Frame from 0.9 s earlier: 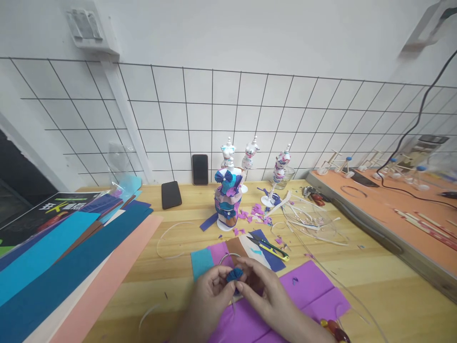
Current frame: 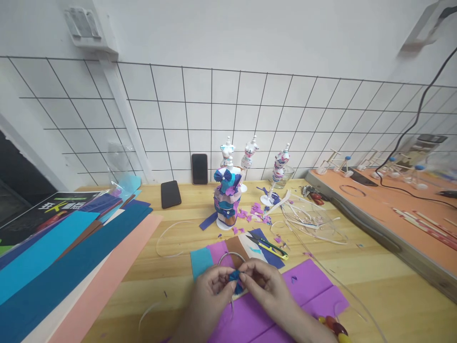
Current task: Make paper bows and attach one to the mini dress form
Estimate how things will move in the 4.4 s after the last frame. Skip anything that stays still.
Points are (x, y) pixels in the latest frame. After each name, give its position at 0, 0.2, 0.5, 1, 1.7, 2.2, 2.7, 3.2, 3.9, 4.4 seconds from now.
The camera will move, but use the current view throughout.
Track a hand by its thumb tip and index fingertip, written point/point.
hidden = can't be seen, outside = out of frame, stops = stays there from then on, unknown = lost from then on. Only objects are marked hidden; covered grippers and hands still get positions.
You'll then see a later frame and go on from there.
blue pleated paper bow with white tie: (236, 280) (237, 280) (237, 280) (236, 277) (235, 274) (234, 270) (237, 273) stops
left hand: (238, 285)/(240, 276) (239, 285)/(238, 275) (237, 278)/(237, 280) (235, 275)/(233, 280) (241, 282)/(233, 263) (241, 281)/(231, 261) (242, 284)/(232, 262) (233, 276)/(226, 259) stops
right hand: (240, 275)/(238, 279) (241, 273)/(240, 279) (242, 275)/(241, 280) (242, 273)/(242, 280) (243, 271)/(242, 275) (240, 277)/(239, 258) stops

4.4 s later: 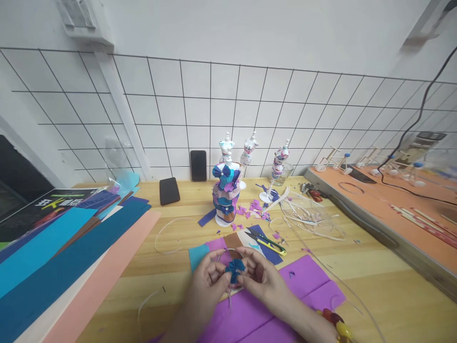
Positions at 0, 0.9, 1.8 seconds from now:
blue pleated paper bow with white tie: (235, 271) (234, 275) (235, 281)

